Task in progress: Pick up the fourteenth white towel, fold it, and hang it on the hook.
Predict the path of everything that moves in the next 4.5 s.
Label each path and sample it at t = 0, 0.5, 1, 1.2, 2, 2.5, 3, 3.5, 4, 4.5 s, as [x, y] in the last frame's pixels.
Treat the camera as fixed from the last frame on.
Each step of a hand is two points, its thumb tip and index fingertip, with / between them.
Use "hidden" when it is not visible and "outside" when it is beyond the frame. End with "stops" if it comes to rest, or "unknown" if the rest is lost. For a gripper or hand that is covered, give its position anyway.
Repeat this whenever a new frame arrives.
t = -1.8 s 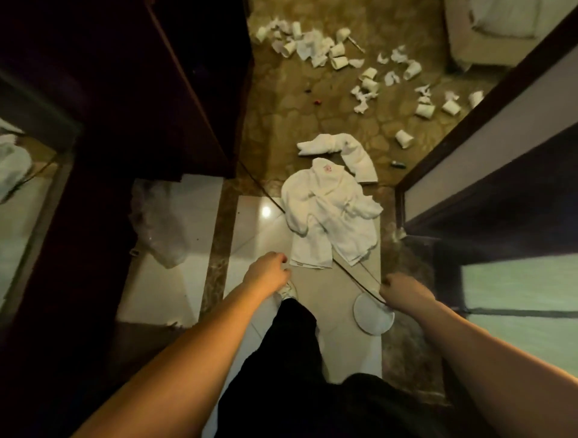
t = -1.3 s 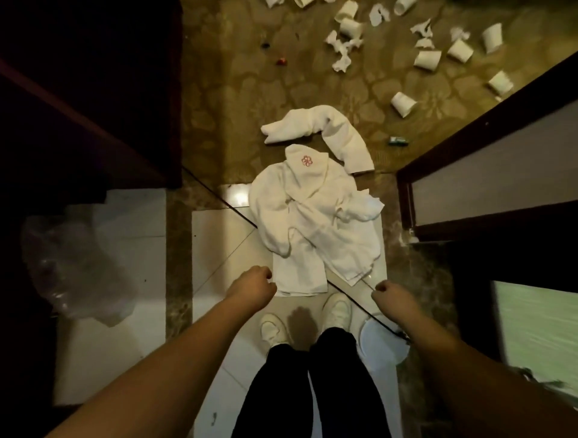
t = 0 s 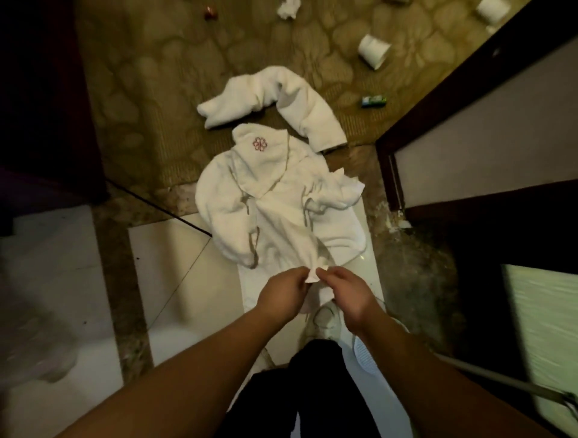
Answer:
white towel with red flower emblem: [291, 237] [279, 251] outside hidden hidden hidden hidden hidden hidden hidden
left hand: [311, 281]/[310, 282] [260, 295]/[275, 289] unknown
right hand: [317, 272]/[315, 278] [295, 269]/[300, 219] unknown

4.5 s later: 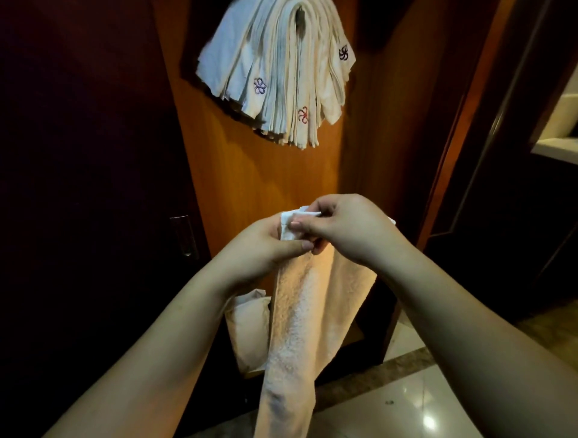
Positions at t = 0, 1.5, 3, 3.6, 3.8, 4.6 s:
white towel with red flower emblem: [307, 312] [318, 314] [317, 335] [334, 376] [334, 369] [329, 328]
left hand: [311, 247]/[319, 220] [266, 222]/[285, 208] [275, 244]/[285, 236] [319, 286]/[319, 263] [328, 285]/[324, 259] [314, 243]/[310, 228]
right hand: [289, 218]/[297, 226] [380, 196]/[378, 201] [364, 234]/[360, 260] [339, 276]/[326, 286] [346, 273]/[327, 288] [345, 215]/[324, 224]

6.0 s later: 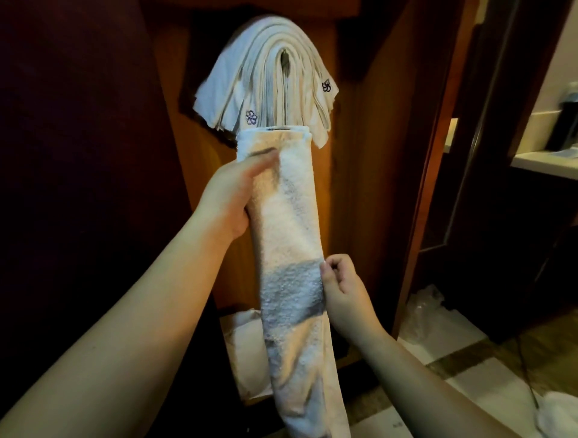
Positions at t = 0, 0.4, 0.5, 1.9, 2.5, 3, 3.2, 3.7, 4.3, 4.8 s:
white towel with red flower emblem: [292, 284] [305, 282] [308, 283] [328, 159] [332, 142] [369, 177] [359, 194] [338, 217] [339, 227] [338, 209]
left hand: [278, 156]/[281, 155] [276, 150]/[279, 153] [275, 152]/[276, 154] [314, 237]/[312, 234] [322, 244]/[309, 223] [247, 276]/[249, 267] [238, 272]/[242, 272] [216, 268]/[215, 252] [197, 286]/[202, 283] [237, 328]/[238, 307]
right hand: [320, 261]/[319, 268] [318, 254]/[325, 245] [315, 277]/[304, 271] [329, 139]/[318, 165] [317, 140]/[321, 184] [398, 138]/[388, 151] [409, 150]/[398, 160] [408, 179]/[405, 183] [408, 188]/[408, 198] [391, 173]/[366, 175]

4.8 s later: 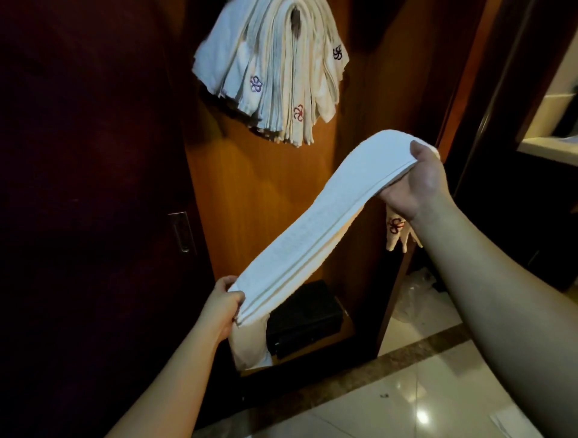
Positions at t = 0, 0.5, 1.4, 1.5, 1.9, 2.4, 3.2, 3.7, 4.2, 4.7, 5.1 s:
white towel with red flower emblem: [350, 185] [354, 127] [346, 102] [340, 100] [317, 51] [321, 5] outside outside outside outside outside
left hand: [240, 303]/[240, 282] [276, 253]/[279, 252] [266, 125]/[281, 137] [268, 119]/[274, 129] [242, 54]/[251, 58] outside/[277, 6] outside outside outside [223, 27]/[226, 38] [217, 60]/[216, 66]
right hand: [411, 148]/[383, 149] [380, 105]/[360, 113] [386, 76]/[380, 95] [390, 78]/[384, 97] [396, 50]/[388, 71] [381, 2]/[372, 27] outside outside outside [334, 31]/[327, 44] [335, 52]/[331, 59]

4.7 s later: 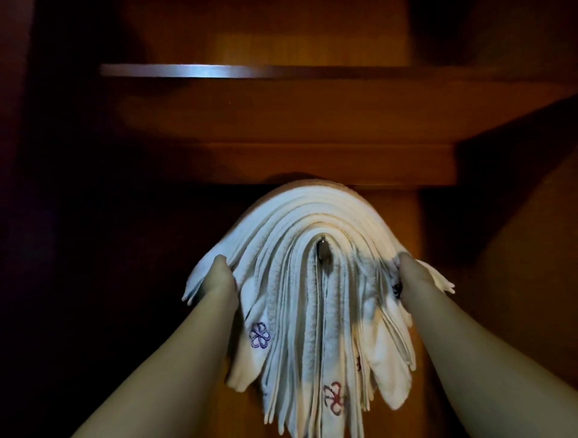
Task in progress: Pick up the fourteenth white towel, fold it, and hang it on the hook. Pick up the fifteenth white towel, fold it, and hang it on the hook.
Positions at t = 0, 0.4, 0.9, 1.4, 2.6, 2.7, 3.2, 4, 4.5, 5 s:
left hand: [230, 255]/[239, 263] [214, 295]/[218, 297] [258, 354]/[249, 351] outside unknown
right hand: [398, 251]/[389, 262] [403, 280]/[397, 291] [418, 372]/[422, 383] unknown

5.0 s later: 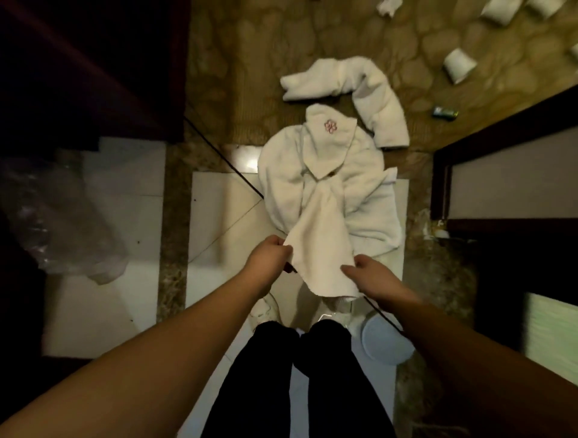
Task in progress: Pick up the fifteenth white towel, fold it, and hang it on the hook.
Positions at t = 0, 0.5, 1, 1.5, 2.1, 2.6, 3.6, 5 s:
white towel with red flower emblem and tag: [322, 244] [382, 246] hidden hidden hidden hidden hidden hidden
left hand: [287, 252]/[289, 252] [267, 173]/[319, 148] unknown
right hand: [344, 265]/[347, 268] [493, 164]/[476, 163] unknown

